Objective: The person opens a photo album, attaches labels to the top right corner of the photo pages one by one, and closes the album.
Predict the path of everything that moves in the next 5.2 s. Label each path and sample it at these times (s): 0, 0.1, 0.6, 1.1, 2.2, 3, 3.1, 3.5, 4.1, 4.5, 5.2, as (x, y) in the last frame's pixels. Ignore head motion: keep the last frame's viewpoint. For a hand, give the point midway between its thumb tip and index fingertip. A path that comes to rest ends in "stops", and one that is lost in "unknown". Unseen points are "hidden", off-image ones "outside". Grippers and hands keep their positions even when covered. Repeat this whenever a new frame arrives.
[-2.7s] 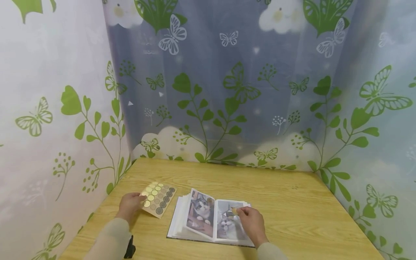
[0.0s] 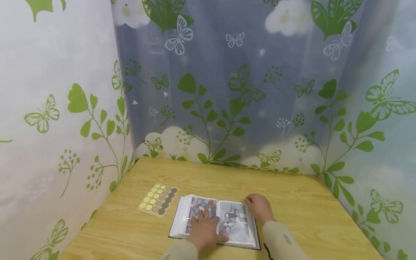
right hand: (243, 197) (242, 197) (239, 200) (237, 205) (232, 207) (231, 208) (232, 209) (233, 210) (236, 209) (235, 207) (231, 207)

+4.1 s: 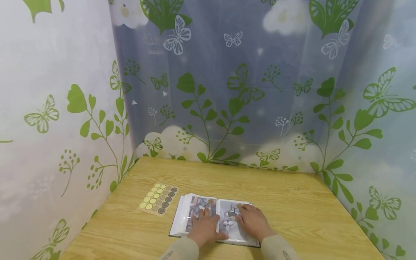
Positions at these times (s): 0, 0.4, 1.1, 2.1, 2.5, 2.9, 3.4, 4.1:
left hand: (222, 221) (223, 221) (222, 220) (222, 221) (222, 220) (222, 220) (219, 218) (205, 209)
right hand: (236, 207) (235, 206) (231, 206) (234, 213) (236, 217) stops

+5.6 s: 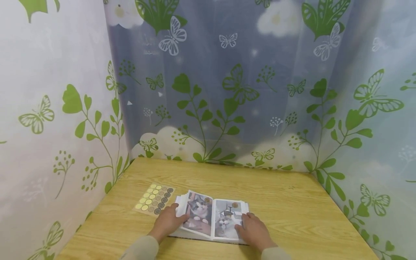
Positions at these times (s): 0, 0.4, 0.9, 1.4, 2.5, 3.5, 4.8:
left hand: (184, 206) (184, 206) (183, 206) (183, 207) (180, 207) (181, 208) (184, 195)
right hand: (238, 216) (239, 216) (237, 214) (234, 216) (233, 217) (234, 217) (229, 217)

